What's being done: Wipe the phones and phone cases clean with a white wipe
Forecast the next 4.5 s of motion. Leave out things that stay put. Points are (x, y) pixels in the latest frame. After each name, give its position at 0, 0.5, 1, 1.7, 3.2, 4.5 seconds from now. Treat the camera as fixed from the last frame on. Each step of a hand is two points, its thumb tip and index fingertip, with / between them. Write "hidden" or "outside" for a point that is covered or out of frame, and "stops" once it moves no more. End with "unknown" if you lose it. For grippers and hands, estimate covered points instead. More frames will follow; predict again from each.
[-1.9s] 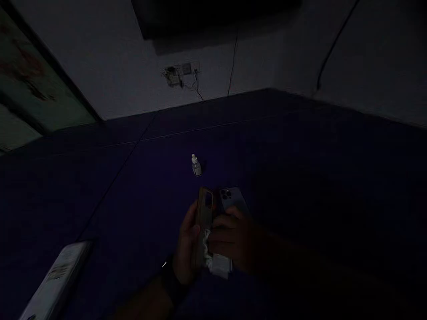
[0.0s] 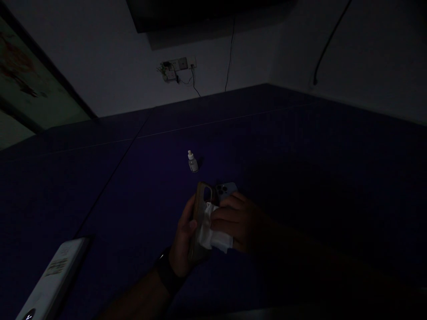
patterned phone case: (202, 222) (204, 221) (200, 219) (192, 213) (194, 215) (203, 224)
white wipe: (213, 232) (215, 233) (213, 250) (209, 231) (210, 248) (252, 177)
left hand: (195, 216)/(203, 192) (198, 216)/(204, 192) (194, 216)/(196, 189) (181, 213)/(200, 194) (183, 203)/(202, 201) (181, 199)/(208, 194)
right hand: (215, 230)/(209, 228) (216, 230)/(211, 230) (213, 249)/(209, 248) (215, 233)/(205, 233) (204, 266)/(202, 251) (248, 178)/(239, 175)

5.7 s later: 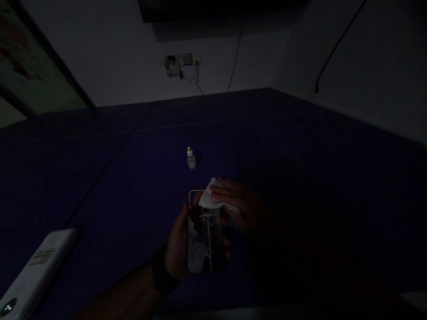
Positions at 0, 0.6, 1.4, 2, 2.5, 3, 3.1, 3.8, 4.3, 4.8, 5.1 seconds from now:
white wipe: (213, 196) (208, 203) (233, 181) (210, 194) (208, 193) (207, 198) (206, 201) (206, 206) (207, 199) (209, 198) (221, 194)
left hand: (187, 202)/(219, 213) (189, 202)/(221, 205) (189, 203)/(218, 199) (189, 203)/(221, 205) (188, 202)/(221, 217) (187, 203)/(222, 220) (186, 202)/(219, 209) (187, 201)/(207, 195) (186, 202)/(221, 210) (188, 202)/(221, 221) (187, 199)/(206, 193)
right hand: (223, 211)/(205, 197) (222, 216)/(204, 201) (240, 179)/(231, 184) (222, 202)/(206, 192) (222, 203)/(205, 194) (218, 215)/(201, 202) (218, 218)/(200, 206) (221, 219)/(203, 208) (218, 215)/(200, 203) (216, 210)/(202, 200) (224, 192)/(214, 196)

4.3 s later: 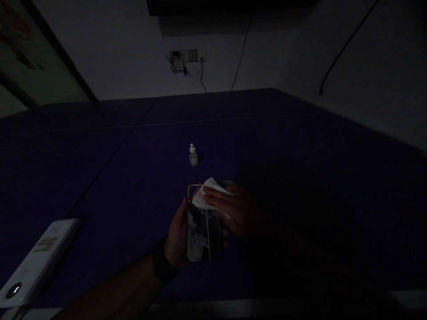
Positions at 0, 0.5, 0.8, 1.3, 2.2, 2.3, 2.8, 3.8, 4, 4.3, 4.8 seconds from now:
white wipe: (208, 195) (210, 194) (221, 190) (205, 202) (214, 200) (210, 198) (209, 209) (207, 207) (215, 203) stops
left hand: (188, 197)/(221, 206) (189, 197)/(221, 216) (189, 194)/(207, 190) (190, 196)/(205, 189) (187, 193)/(200, 187) (187, 194)/(200, 187) (186, 194)/(197, 186) (185, 195)/(195, 187) (185, 194)/(196, 186) (185, 194)/(197, 185) (188, 195)/(201, 187)
right hand: (218, 211)/(200, 199) (216, 206)/(203, 196) (225, 189)/(215, 193) (214, 214)/(201, 206) (219, 215)/(204, 207) (219, 215)/(203, 206) (219, 219)/(203, 213) (220, 221)/(203, 213) (222, 218)/(206, 211) (223, 217)/(207, 211) (219, 218)/(204, 213)

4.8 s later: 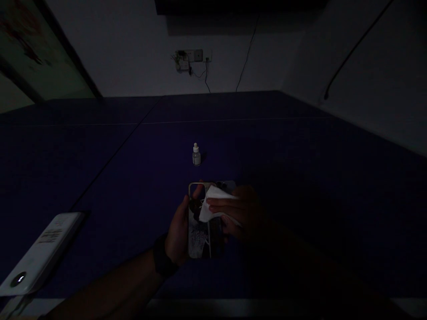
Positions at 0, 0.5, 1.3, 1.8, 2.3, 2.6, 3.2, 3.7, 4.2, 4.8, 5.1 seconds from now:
white wipe: (214, 203) (210, 204) (215, 206) (210, 205) (205, 208) (213, 200) (213, 196) (210, 196) (209, 210) (205, 214) (204, 211)
right hand: (220, 218)/(205, 212) (221, 217)/(205, 210) (221, 221)/(206, 214) (221, 218)/(204, 211) (216, 223)/(199, 213) (221, 215)/(206, 206) (221, 212)/(206, 202) (220, 213)/(204, 202) (220, 221)/(202, 213) (216, 226)/(198, 217) (217, 224)/(197, 215)

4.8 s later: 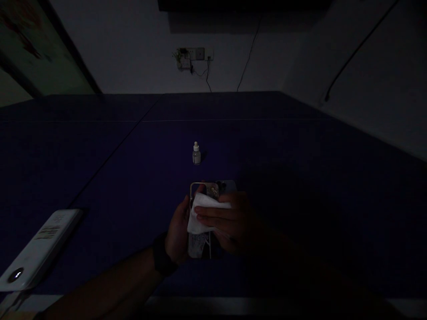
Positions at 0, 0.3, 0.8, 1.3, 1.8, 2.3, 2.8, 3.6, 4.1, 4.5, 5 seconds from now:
white wipe: (204, 213) (202, 210) (207, 205) (201, 206) (204, 215) (205, 213) (202, 203) (200, 227) (204, 212) (206, 209) (203, 208)
right hand: (214, 225)/(196, 216) (216, 223)/(195, 214) (214, 222)/(197, 213) (212, 224)/(196, 214) (211, 230)/(197, 222) (211, 225)/(195, 217) (210, 221)/(195, 210) (211, 238)/(194, 233) (213, 228)/(195, 222) (215, 224)/(197, 216) (214, 223)/(197, 213)

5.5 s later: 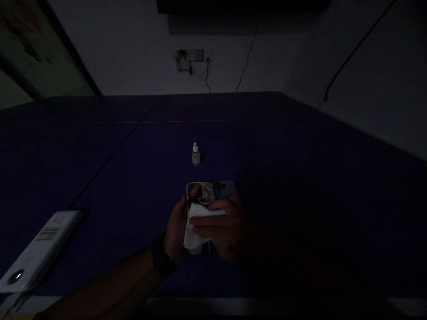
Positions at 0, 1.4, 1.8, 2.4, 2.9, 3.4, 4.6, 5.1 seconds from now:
white wipe: (199, 226) (212, 217) (213, 207) (211, 211) (206, 213) (209, 206) (214, 209) (197, 218)
right hand: (211, 237)/(193, 230) (221, 224)/(204, 222) (221, 219)/(205, 215) (220, 221)/(204, 216) (219, 224)/(202, 219) (219, 219)/(202, 212) (222, 222)/(207, 216) (209, 237)/(190, 228)

